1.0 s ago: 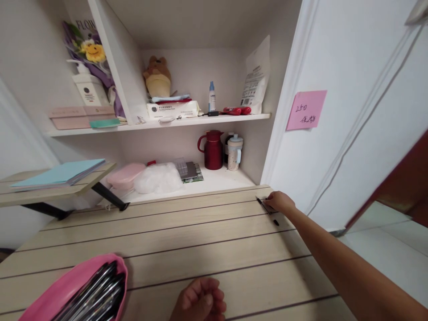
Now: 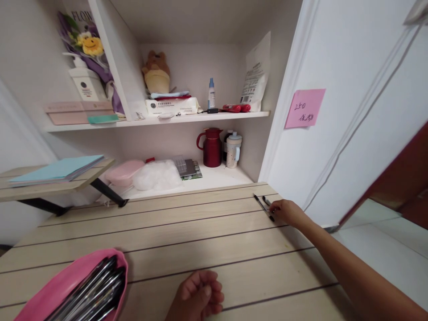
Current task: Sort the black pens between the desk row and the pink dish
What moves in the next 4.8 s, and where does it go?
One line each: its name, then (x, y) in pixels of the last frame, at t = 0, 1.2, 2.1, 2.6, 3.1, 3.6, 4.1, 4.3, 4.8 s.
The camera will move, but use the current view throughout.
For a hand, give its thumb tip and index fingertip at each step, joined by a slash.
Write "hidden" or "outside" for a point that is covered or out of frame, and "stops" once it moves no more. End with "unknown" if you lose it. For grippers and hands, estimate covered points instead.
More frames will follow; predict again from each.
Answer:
right hand: (277, 212)/(271, 214) (276, 211)/(278, 215) (274, 207)/(277, 214) (272, 209)/(275, 213) (275, 210)/(277, 215) (273, 210)/(276, 213) (270, 213)/(277, 221) stops

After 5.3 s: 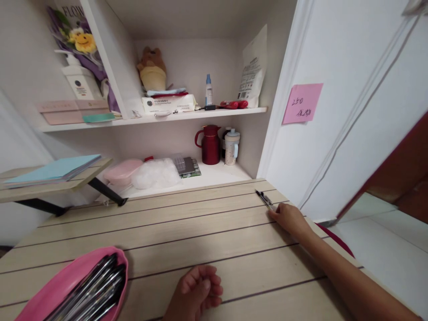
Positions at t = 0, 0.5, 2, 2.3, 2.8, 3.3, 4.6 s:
black pen: hidden hidden outside (203, 316) outside outside (196, 311)
black pen cap: hidden hidden (203, 280) (207, 282) (213, 287) (231, 257) hidden
small silver pen tip: hidden hidden hidden hidden hidden (218, 275) (203, 261)
left hand: (212, 281)/(213, 274) (216, 283)/(216, 275) (204, 296)/(201, 298) (213, 287)/(207, 286) (214, 292)/(209, 287) (213, 303)/(215, 298) (203, 285)/(206, 285)
right hand: (271, 211)/(277, 217) (266, 239)/(270, 246) (203, 256)/(196, 259) (208, 247)/(208, 259) (215, 246)/(212, 259) (231, 236)/(229, 242) (202, 260)/(203, 264)

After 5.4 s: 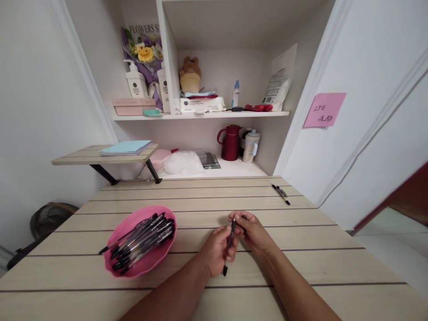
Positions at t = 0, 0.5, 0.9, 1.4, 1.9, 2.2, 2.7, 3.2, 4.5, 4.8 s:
black pen: (229, 246) (231, 246) (227, 239) (228, 219) (272, 198) (269, 196) (264, 196) stops
black pen cap: hidden hidden (242, 219) (244, 226) hidden hidden hidden hidden (276, 194) (272, 191)
small silver pen tip: (234, 218) (240, 212) hidden hidden hidden hidden hidden hidden (246, 223) (249, 226)
left hand: (233, 227)/(237, 234) (234, 229)/(239, 234) (224, 223)/(223, 222) (216, 216)/(215, 213) (221, 220)/(221, 215) (222, 220)/(223, 217) (223, 221)/(224, 217) (224, 220)/(225, 217) (246, 218)/(242, 221) (251, 222)/(247, 225)
right hand: (235, 216)/(231, 218) (243, 209)/(239, 209) (230, 218)/(235, 223) (237, 229)/(241, 231) (277, 204)/(276, 204) (274, 202)/(273, 201) (269, 199)/(267, 200) (267, 198)/(267, 200) (270, 195)/(266, 196) unknown

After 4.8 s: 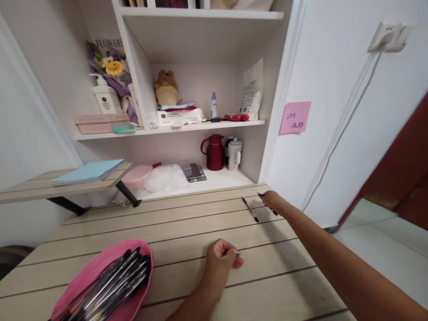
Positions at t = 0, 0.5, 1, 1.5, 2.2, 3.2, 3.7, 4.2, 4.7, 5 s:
small silver pen tip: (238, 253) (239, 254) (239, 254) (239, 254) (240, 251) (263, 208) hidden hidden hidden hidden

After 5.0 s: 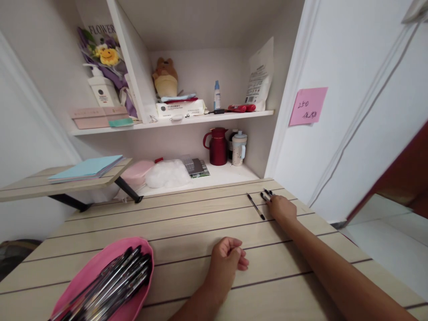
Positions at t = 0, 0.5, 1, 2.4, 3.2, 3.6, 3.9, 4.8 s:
black pen: (256, 207) (256, 207) (256, 207) (256, 206) (266, 204) stops
left hand: (241, 249)/(241, 246) (242, 247)/(241, 245) (242, 249)/(242, 246) (243, 249)/(241, 245) (243, 248)/(242, 245) (243, 248)/(242, 245) (244, 250)/(242, 246) (121, 280)/(125, 276)
right hand: (268, 202)/(272, 204) (268, 203)/(273, 204) (278, 205)/(278, 206) (262, 208)/(268, 214) (269, 210)/(273, 213) (269, 210)/(273, 214) (268, 214)/(273, 220) (239, 272)/(243, 286)

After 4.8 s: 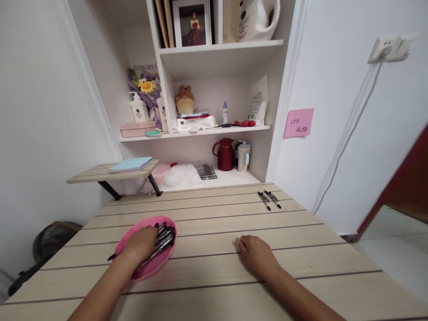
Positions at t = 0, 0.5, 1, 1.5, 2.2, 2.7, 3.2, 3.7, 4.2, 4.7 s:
black pen: hidden (151, 232) (232, 244) (232, 243) (234, 242) (233, 243) (232, 242) (231, 243) (231, 243) (225, 237)
black pen cap: hidden hidden (235, 224) (236, 221) (240, 218) (244, 216) (242, 216) (246, 217) (251, 216) (247, 217)
left hand: (158, 237)/(159, 237) (155, 233)/(154, 236) (236, 224)/(234, 228) (235, 223)/(237, 228) (238, 228)/(236, 230) (236, 225)/(235, 231) (235, 225)/(236, 229) (235, 226)/(236, 230) (234, 226)/(237, 231) (230, 221)/(227, 222)
right hand: (240, 241)/(243, 254) (235, 239)/(239, 251) (236, 212)/(229, 217) (237, 210)/(232, 215) (240, 210)/(238, 218) (235, 214)/(237, 220) (235, 215)/(235, 220) (235, 214)/(234, 220) (241, 211)/(237, 212) (235, 216)/(235, 215)

